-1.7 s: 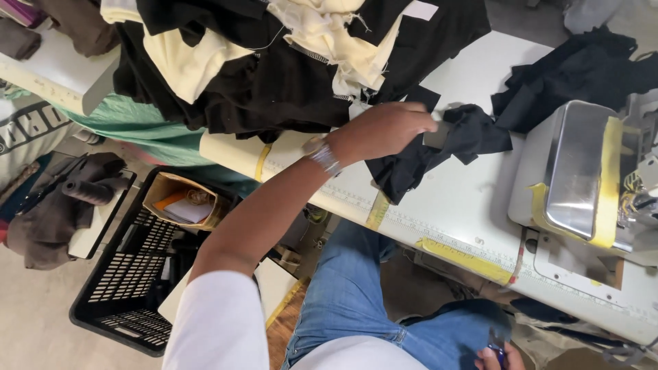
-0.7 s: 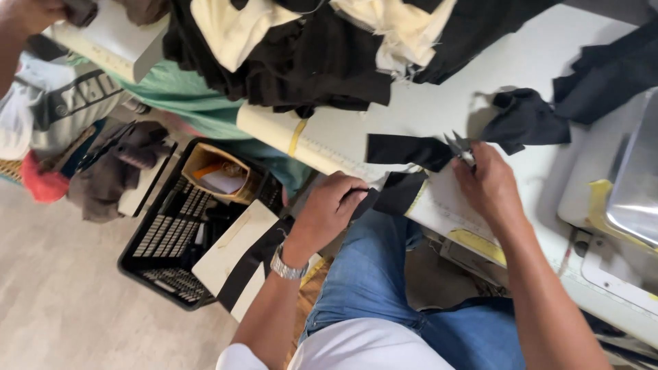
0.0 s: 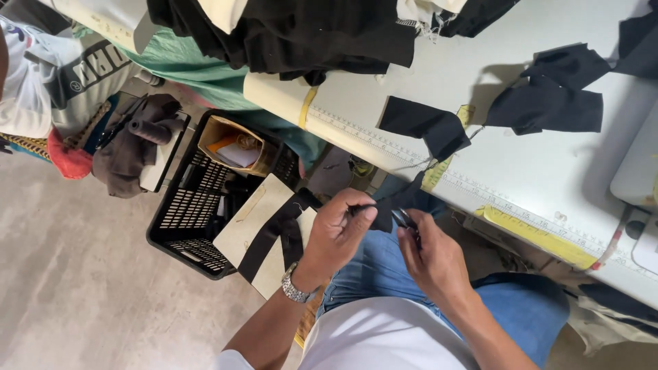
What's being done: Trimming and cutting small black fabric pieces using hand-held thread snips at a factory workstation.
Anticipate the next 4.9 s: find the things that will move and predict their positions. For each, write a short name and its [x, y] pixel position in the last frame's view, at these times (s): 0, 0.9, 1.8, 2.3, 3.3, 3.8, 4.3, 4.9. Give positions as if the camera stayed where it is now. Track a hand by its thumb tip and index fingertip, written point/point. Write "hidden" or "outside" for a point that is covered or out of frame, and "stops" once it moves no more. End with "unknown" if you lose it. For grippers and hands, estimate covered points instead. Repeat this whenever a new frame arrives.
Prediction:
thread snips: [405, 221] [464, 208] [499, 202] [497, 226] [530, 224] [493, 227] [515, 220] [517, 253]
chain of black fabric pieces: [442, 134] [460, 149] [523, 157] [528, 156] [520, 151] [537, 146] [534, 160] [550, 161]
bunch of small black fabric pieces: hidden [426, 218] [448, 215] [474, 212] [463, 214] [469, 227] [459, 249] [456, 278]
left hand: [370, 209]/[372, 206] [427, 215]/[434, 202] [451, 226]/[459, 218] [471, 217]/[475, 205] [477, 213]/[473, 212] [475, 226]/[497, 205] [456, 256]/[480, 239] [463, 291]/[481, 274]
right hand: [401, 232]/[406, 216] [465, 216]/[471, 210] [491, 209]/[505, 206] [511, 237]/[505, 226] [522, 230]/[533, 233] [487, 235]/[495, 229] [505, 228]/[521, 230] [510, 260]/[521, 251]

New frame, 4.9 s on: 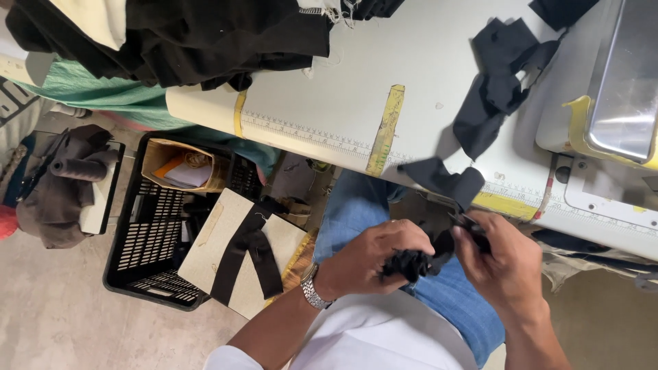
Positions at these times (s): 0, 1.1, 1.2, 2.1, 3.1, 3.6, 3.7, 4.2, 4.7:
thread snips: [466, 223] [450, 227] [459, 223] [479, 219] [474, 200] [553, 177] [546, 174] [559, 172] [499, 225]
chain of black fabric pieces: [478, 128] [475, 128] [477, 128] [482, 135] [479, 124] [479, 124] [479, 124] [479, 124] [482, 143]
bunch of small black fabric pieces: [409, 263] [426, 234] [426, 234] [435, 231] [424, 237] [343, 207] [342, 213] [357, 206] [357, 206]
left hand: [417, 276]/[432, 253] [431, 243]/[435, 226] [436, 245]/[443, 221] [432, 246]/[445, 216] [424, 259]/[429, 227] [360, 224]/[365, 199] [372, 233]/[380, 208] [456, 230]/[460, 212] [459, 210]/[457, 207]
right hand: [461, 231]/[469, 220] [450, 231]/[455, 226] [464, 233]/[461, 224] [487, 226]/[485, 224] [470, 207]/[489, 219] [540, 177]/[548, 176] [534, 174]/[545, 175] [548, 173]/[557, 172] [493, 234]/[500, 217]

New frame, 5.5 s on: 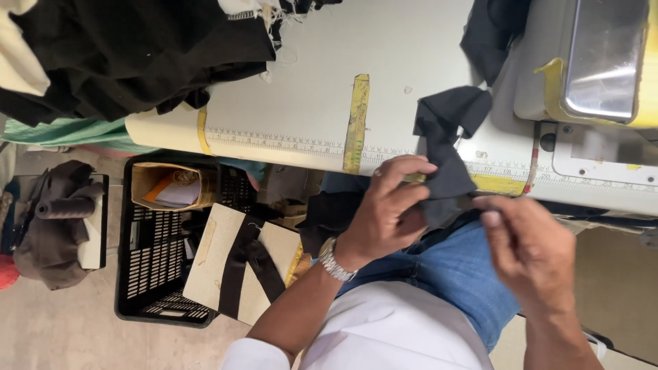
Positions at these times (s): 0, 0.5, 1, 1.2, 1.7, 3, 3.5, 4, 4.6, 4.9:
thread snips: [480, 200] [414, 199] [443, 184] [472, 158] [474, 125] [528, 138] [530, 130] [352, 211] [421, 176] [395, 154]
chain of black fabric pieces: [450, 134] [416, 134] [455, 90] [455, 84] [471, 63] outside [414, 21] [375, 99] [394, 84] [399, 78]
left hand: [440, 212]/[428, 202] [339, 238]/[337, 219] [408, 176]/[421, 171] [413, 163]/[407, 168] [453, 138]/[473, 119] outside [366, 70]/[354, 55] [309, 231]/[309, 220] [364, 190]/[363, 188] [375, 210]/[374, 199]
right hand: [487, 213]/[480, 201] [412, 208]/[414, 196] [446, 197]/[440, 189] [467, 168]/[478, 162] [473, 130]/[474, 134] [513, 140]/[519, 136] [515, 131]/[529, 113] [354, 223]/[359, 209] [419, 188]/[429, 190] [397, 160]/[401, 155]

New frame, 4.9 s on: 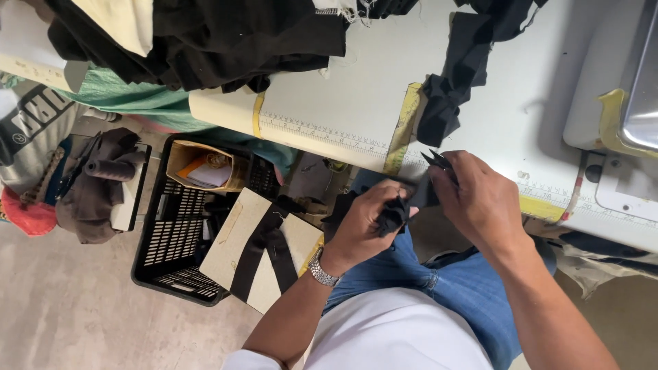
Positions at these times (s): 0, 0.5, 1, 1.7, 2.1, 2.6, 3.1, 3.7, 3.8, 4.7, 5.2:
thread snips: [439, 162] [493, 166] [483, 148] [557, 142] [560, 147] [444, 200] [467, 195] [458, 190] [451, 193] [464, 187] [455, 192]
chain of black fabric pieces: [450, 92] [458, 105] [455, 105] [466, 93] [474, 77] [446, 128] [452, 118] [455, 119] [454, 123] [455, 116] [444, 123]
bunch of small black fabric pieces: [341, 211] [341, 211] [353, 214] [365, 217] [350, 214] stops
left hand: [413, 211]/[415, 200] [422, 190]/[440, 171] [388, 215]/[402, 174] [426, 256]/[424, 214] [465, 131]/[458, 130] [419, 213]/[427, 205] [437, 181]/[440, 182] [426, 204]/[438, 155] [436, 190]/[456, 163] [427, 198]/[443, 177] [417, 222]/[432, 185]
right hand: [440, 168]/[444, 164] [496, 177]/[502, 186] [486, 158]/[495, 173] [546, 145]/[545, 142] [551, 151]/[546, 148] [441, 211]/[448, 194] [471, 202]/[467, 193] [452, 196]/[463, 185] [454, 200]/[456, 195] [472, 193]/[471, 195] [456, 197]/[465, 188]

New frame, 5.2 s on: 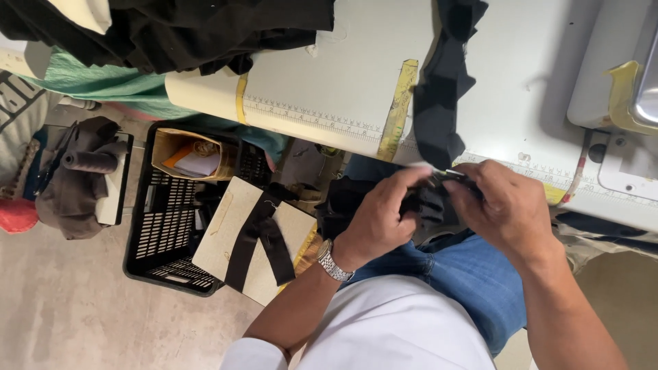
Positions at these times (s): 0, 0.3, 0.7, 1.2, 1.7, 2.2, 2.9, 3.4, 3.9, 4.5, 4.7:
thread snips: [452, 177] [466, 179] [463, 167] [480, 146] [507, 125] [525, 116] [513, 174] [434, 179] [458, 191] [455, 194] [467, 196]
chain of black fabric pieces: [440, 103] [440, 102] [441, 90] [432, 93] [427, 69] [427, 69] [436, 87] [440, 97] [441, 99] [441, 104] [443, 107]
bunch of small black fabric pieces: [342, 206] [342, 206] [342, 206] [342, 206] [351, 207] [359, 208] [341, 207] stops
left hand: [413, 210]/[428, 171] [416, 197]/[429, 178] [412, 217]/[430, 184] [410, 210]/[429, 177] [379, 224]/[379, 192] [399, 265]/[404, 218] [424, 188]/[424, 170] [415, 214]/[408, 202] [425, 193]/[427, 181] [430, 195]/[422, 146] [437, 190]/[439, 172]
right hand: [454, 183]/[463, 173] [473, 181]/[481, 195] [457, 174]/[466, 162] [475, 152]/[488, 153] [501, 131]/[517, 142] [525, 130]/[524, 110] [504, 187]/[517, 160] [439, 187]/[446, 179] [463, 202]/[470, 198] [445, 202]/[463, 190] [463, 203]/[466, 198]

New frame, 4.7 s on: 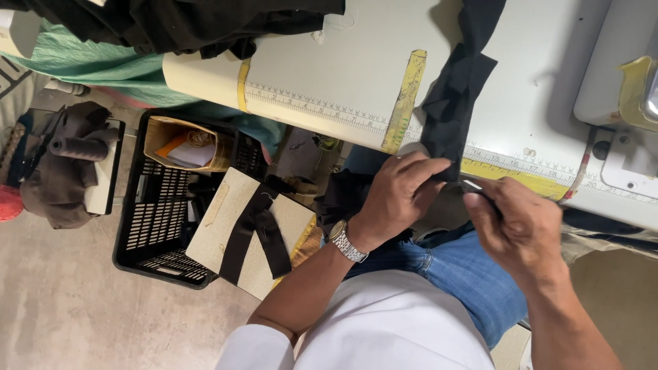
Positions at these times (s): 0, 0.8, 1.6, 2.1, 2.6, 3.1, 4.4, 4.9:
thread snips: [475, 189] [486, 174] [482, 181] [483, 176] [483, 179] [478, 181] [543, 129] [572, 165]
chain of black fabric pieces: [454, 98] [477, 96] [473, 107] [456, 110] [461, 110] [459, 112] [470, 62] [495, 73]
bunch of small black fabric pieces: [344, 200] [344, 200] [344, 200] [344, 200] [344, 200] [344, 200] [370, 199] [395, 230]
left hand: [446, 181]/[448, 163] [438, 185]/[446, 168] [437, 188]/[456, 164] [413, 215]/[448, 190] [436, 193]/[464, 166] [423, 190]/[452, 172] [422, 252]/[420, 204] [482, 155]/[476, 146]
right hand: [472, 196]/[474, 191] [487, 181]/[492, 179] [479, 183]/[485, 183] [470, 177]/[491, 171] [483, 181]/[488, 188] [472, 184]/[489, 182] [532, 133]/[553, 128] [557, 168]/[573, 167]

